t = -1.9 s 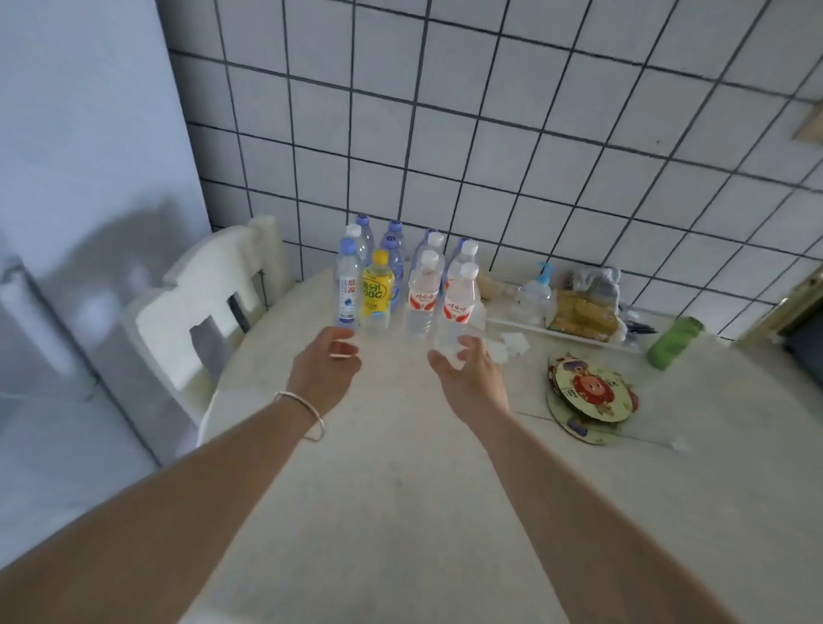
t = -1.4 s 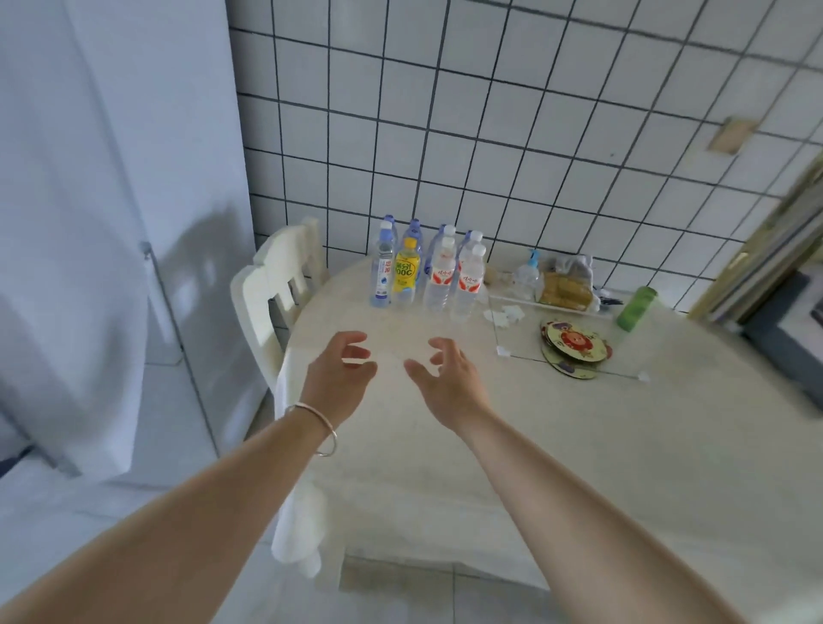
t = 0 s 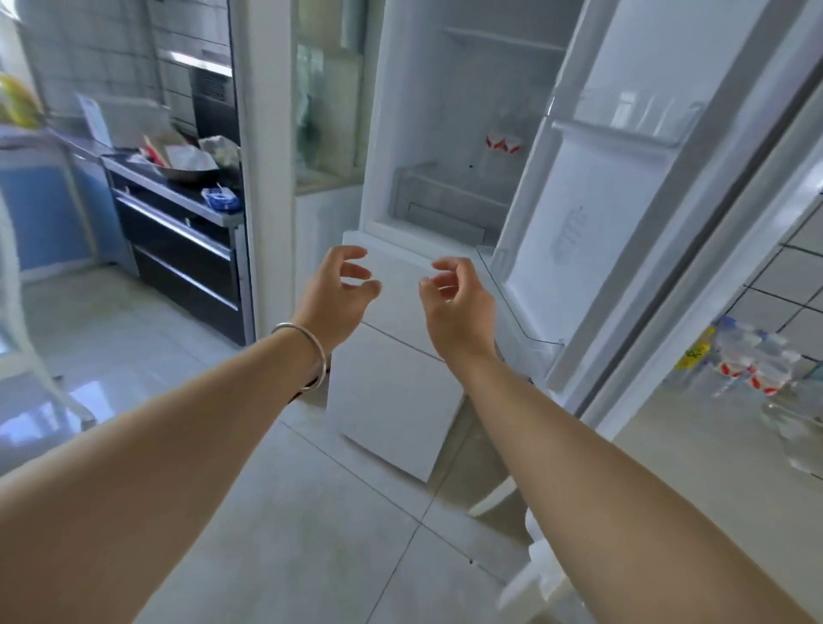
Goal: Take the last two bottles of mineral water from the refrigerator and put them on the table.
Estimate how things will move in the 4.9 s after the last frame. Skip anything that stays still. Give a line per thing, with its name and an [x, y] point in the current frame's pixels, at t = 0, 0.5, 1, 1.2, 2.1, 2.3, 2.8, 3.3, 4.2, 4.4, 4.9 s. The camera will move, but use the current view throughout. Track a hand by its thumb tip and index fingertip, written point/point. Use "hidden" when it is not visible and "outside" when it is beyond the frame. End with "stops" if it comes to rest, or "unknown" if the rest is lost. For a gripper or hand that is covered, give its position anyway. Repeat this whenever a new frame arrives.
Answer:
clear water bottle with red and white label: [494, 145] [494, 145] [494, 145] [494, 145] [496, 137] [498, 141] [481, 126] [454, 152] [662, 554] [789, 602] outside
clear water bottle with red and white label: [512, 149] [512, 149] [512, 149] [512, 149] [515, 148] [516, 146] [501, 131] [477, 170] outside outside outside
left hand: [380, 276]/[367, 249] [388, 201]/[384, 184] [417, 176]/[420, 164] [439, 159]/[440, 150] [506, 145]/[498, 139] [504, 148]/[498, 142] [490, 129]/[483, 126] [456, 143]/[468, 151] [695, 581]/[678, 556] outside/[807, 610] outside
right hand: [427, 275]/[431, 263] [419, 194]/[422, 187] [442, 175]/[445, 173] [458, 161]/[463, 159] [504, 149]/[519, 149] [504, 144]/[514, 152] [489, 130]/[500, 134] [469, 159]/[477, 168] [748, 623]/outside outside outside

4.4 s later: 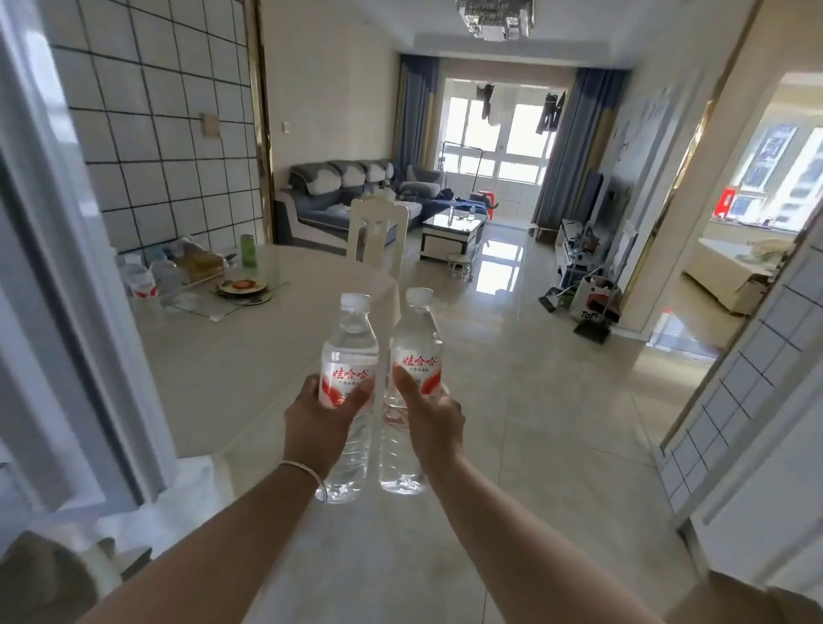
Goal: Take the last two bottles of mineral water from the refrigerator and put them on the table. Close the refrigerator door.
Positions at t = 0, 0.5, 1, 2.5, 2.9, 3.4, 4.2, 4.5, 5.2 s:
clear water bottle with red and white label: [346, 395] [313, 306] [234, 290] [61, 333] [59, 333] [54, 337] stops
clear water bottle with red and white label: [413, 390] [354, 298] [270, 270] [100, 317] stops
left hand: [374, 379]/[349, 389] [326, 290]/[315, 301] [241, 276]/[232, 294] [86, 332]/[49, 341] [84, 331]/[48, 338] [82, 332]/[43, 341] [105, 307]/[75, 305] [154, 282]/[132, 269] [144, 294]/[123, 282]
right hand: [395, 368]/[404, 379] [340, 279]/[346, 300] [256, 264]/[260, 282] [93, 333]/[93, 324] [98, 336]/[93, 319] [97, 335]/[94, 319] [138, 295]/[130, 293] [170, 271]/[155, 269] [133, 306]/[124, 301]

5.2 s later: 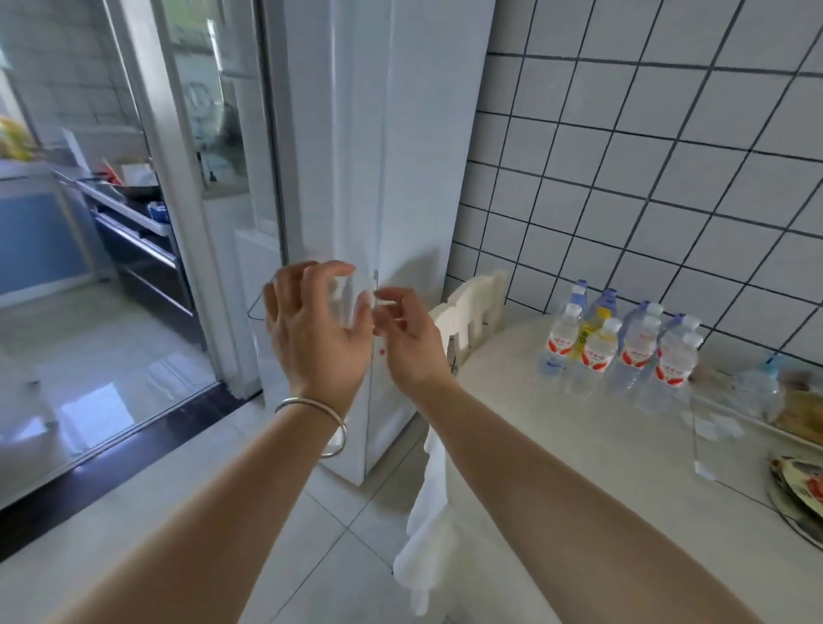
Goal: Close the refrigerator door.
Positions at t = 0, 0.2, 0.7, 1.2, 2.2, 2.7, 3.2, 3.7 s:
white refrigerator door: [321, 180] [278, 172] [196, 166] [184, 116] [245, 82] [268, 90] [279, 88] [279, 83]
left hand: [360, 295]/[343, 269] [345, 284]/[299, 261] [173, 239]/[139, 234] [92, 187]/[83, 191] [189, 152]/[188, 153] [220, 148]/[222, 150] [234, 147]/[238, 150] [233, 145]/[238, 145]
right hand: [375, 304]/[372, 294] [342, 290]/[336, 303] [179, 263]/[192, 272] [154, 206]/[180, 197] [243, 165]/[261, 131] [263, 169]/[279, 137] [273, 176]/[280, 136] [275, 175]/[283, 141]

